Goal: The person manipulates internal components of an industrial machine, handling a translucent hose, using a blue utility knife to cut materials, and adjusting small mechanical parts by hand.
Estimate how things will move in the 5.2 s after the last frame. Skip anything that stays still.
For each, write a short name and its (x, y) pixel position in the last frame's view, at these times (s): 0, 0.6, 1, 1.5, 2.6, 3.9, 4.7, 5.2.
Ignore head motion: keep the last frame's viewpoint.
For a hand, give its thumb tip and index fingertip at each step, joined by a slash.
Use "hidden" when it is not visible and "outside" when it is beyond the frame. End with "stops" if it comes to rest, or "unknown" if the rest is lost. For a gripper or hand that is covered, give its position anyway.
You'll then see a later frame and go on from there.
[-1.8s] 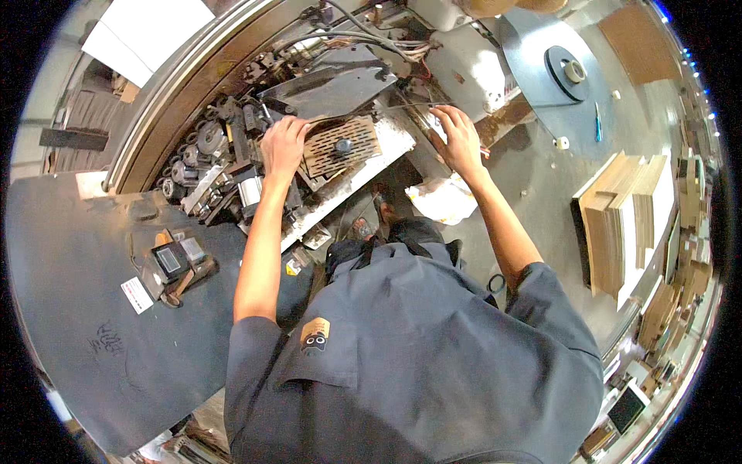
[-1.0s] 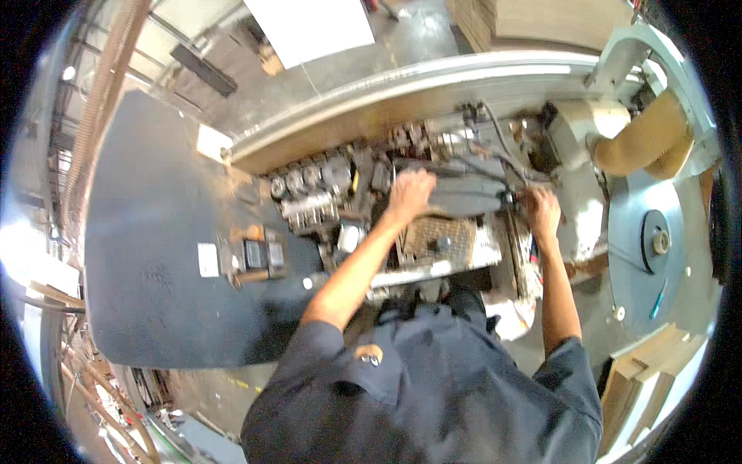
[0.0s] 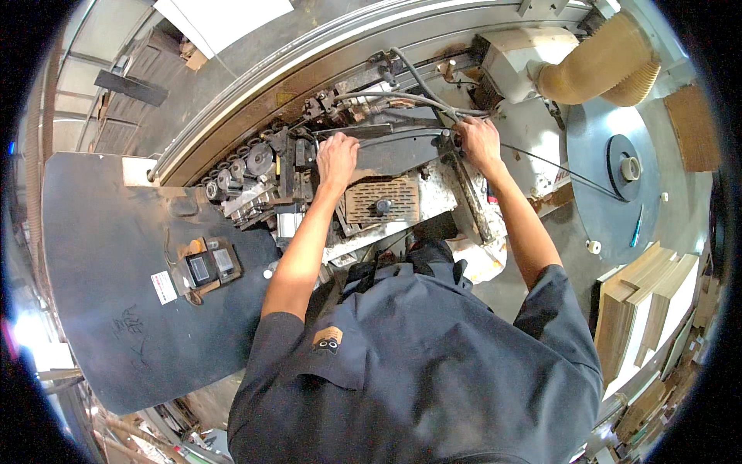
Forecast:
translucent air hose: (225, 67) (225, 67) (225, 67) (225, 67) (225, 67) (225, 67) (193, 75) (109, 245)
black edge banding strip: (501, 144) (502, 157) (478, 147) (493, 154) stops
left hand: (358, 145)/(354, 141) (339, 155)/(333, 149) (247, 115)/(243, 113) (164, 72)/(170, 75) (178, 32)/(177, 40) outside outside/(168, 11) (24, 265)/(52, 284)
right hand: (463, 131)/(459, 129) (463, 139)/(459, 129) (484, 167)/(484, 156) (441, 113)/(438, 99) (314, 24)/(342, 1) (315, 19)/(352, 2) (320, 16)/outside (141, 232)/(119, 177)

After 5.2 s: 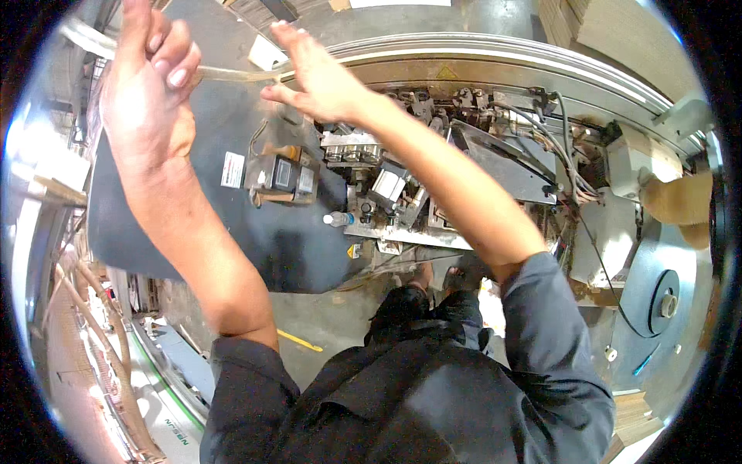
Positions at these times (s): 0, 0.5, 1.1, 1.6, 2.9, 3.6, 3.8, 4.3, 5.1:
translucent air hose: (232, 75) (472, 282) (411, 264) (468, 323) (518, 322) (478, 319) (507, 312) (532, 426) (548, 407)
left hand: outside/(150, 45) (396, 291)/(397, 261) (455, 426)/(464, 419) (358, 184)/(399, 198) (430, 369)/(433, 373) (379, 255)/(389, 230) (392, 135)/(438, 152) (441, 278)/(471, 274) (458, 282)/(457, 272)
right hand: (266, 91)/(281, 27) (588, 400)/(563, 392) (383, 356)/(399, 346) (479, 444)/(489, 449) (541, 402)/(529, 412) (461, 425)/(465, 430) (479, 434)/(473, 443) outside outside

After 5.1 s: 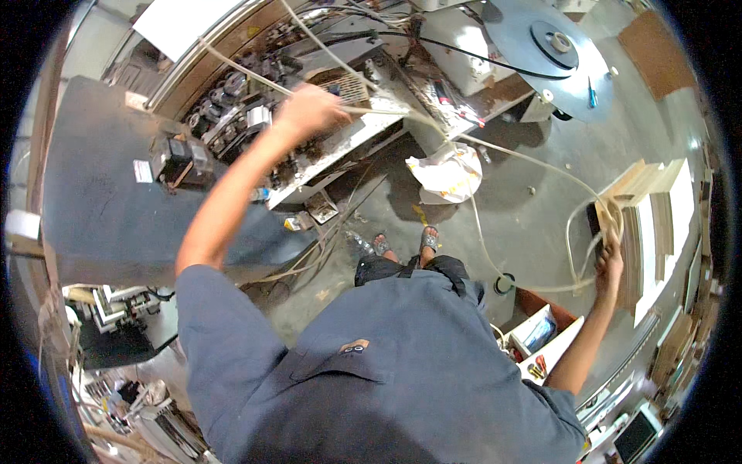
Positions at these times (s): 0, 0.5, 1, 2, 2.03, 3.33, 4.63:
translucent air hose: (545, 168) (470, 172) (532, 217) (478, 152) (475, 151) (528, 204) (569, 159)
left hand: (341, 118)/(335, 114) (420, 166)/(396, 154) (182, 94)/(181, 89) (471, 191)/(463, 183) (468, 192)/(459, 183) (388, 150)/(367, 145) (235, 106)/(222, 113)
right hand: (613, 233)/(602, 235) (511, 208)/(519, 204) (591, 229)/(588, 237) (498, 158)/(482, 164) (499, 157)/(483, 163) (617, 229)/(615, 226) (631, 206)/(639, 193)

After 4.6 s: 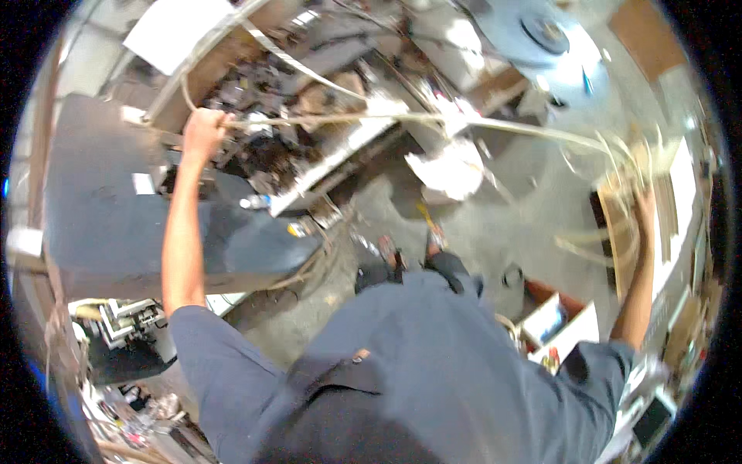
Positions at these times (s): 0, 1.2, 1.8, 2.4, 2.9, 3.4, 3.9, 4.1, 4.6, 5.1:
translucent air hose: (568, 142) (505, 150) (591, 202) (508, 139) (490, 131) (520, 147) (528, 182) (531, 192) (536, 206) (540, 217)
black air blow gun: hidden hidden hidden (213, 12) (283, 94) (299, 85) (295, 94) (282, 108) (260, 117) (238, 121)
left hand: (231, 115)/(219, 123) (418, 135)/(400, 131) (254, 100)/(244, 105) (532, 182)/(514, 176) (479, 167)/(468, 166) (314, 110)/(325, 111) (291, 97)/(298, 104) (280, 116)/(285, 111) (237, 128)/(269, 128) (228, 115)/(244, 121)
right hand: (635, 186)/(642, 172) (546, 169)/(551, 158) (625, 214)/(621, 220) (540, 171)/(540, 167) (526, 128)/(524, 135) (557, 173)/(561, 170) (547, 222)/(559, 212) (558, 238)/(568, 231) (565, 230)/(571, 227) (568, 232)/(573, 229)

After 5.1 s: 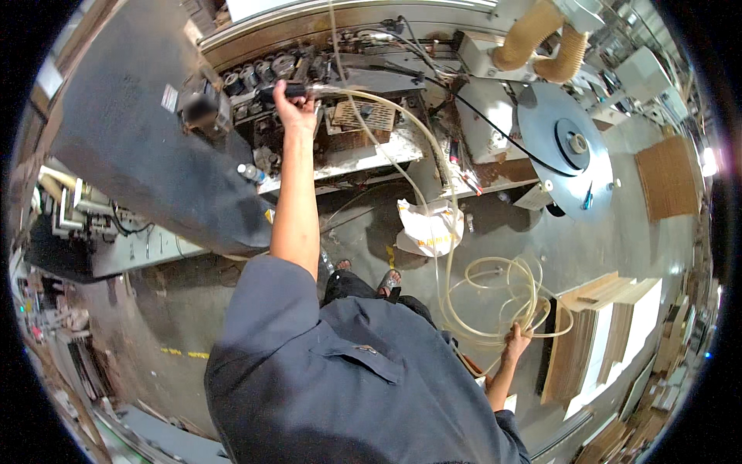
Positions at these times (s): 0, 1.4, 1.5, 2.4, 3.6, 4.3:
translucent air hose: (499, 296) (480, 282) (478, 280) (476, 270) (441, 240) (339, 251)
black air blow gun: (284, 92) (275, 116) (271, 118) (368, 112) (250, 163) (158, 281)
left hand: (278, 81)/(288, 95) (260, 98)/(284, 108) (256, 100)/(281, 109) (380, 108)/(372, 118) (258, 157)/(240, 157) (166, 280)/(167, 278)
right hand: (517, 323)/(522, 322) (496, 311)/(505, 303) (494, 311)/(504, 302) (482, 305)/(491, 294) (450, 271)/(460, 253) (365, 285)/(368, 266)

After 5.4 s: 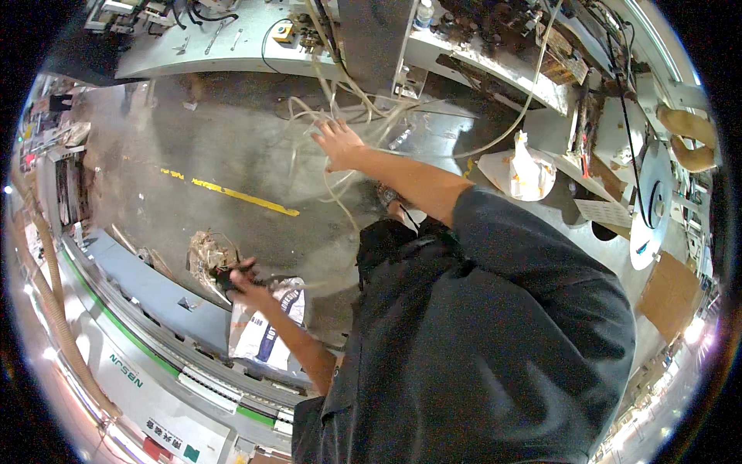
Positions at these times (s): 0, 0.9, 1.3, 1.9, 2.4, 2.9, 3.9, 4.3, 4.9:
translucent air hose: (342, 133) (412, 105) (391, 111) (331, 110) (331, 137) (342, 116) (474, 98) (478, 88) (501, 65)
black air blow gun: (232, 276) (220, 195) (231, 206) (222, 242) (234, 258) (273, 143) outside outside (548, 25)
left hand: (232, 271)/(238, 264) (223, 174)/(228, 172) (233, 191)/(238, 189) (220, 232)/(230, 220) (232, 249)/(241, 244) (279, 140)/(292, 137) outside outside (559, 32)/(532, 21)
right hand: (329, 167)/(319, 136) (568, 12)/(583, 15) outside outside (234, 70)/(238, 22) (342, 28)/(340, 35) (516, 92)/(510, 95) (557, 92)/(546, 97) (566, 29)/(555, 23)

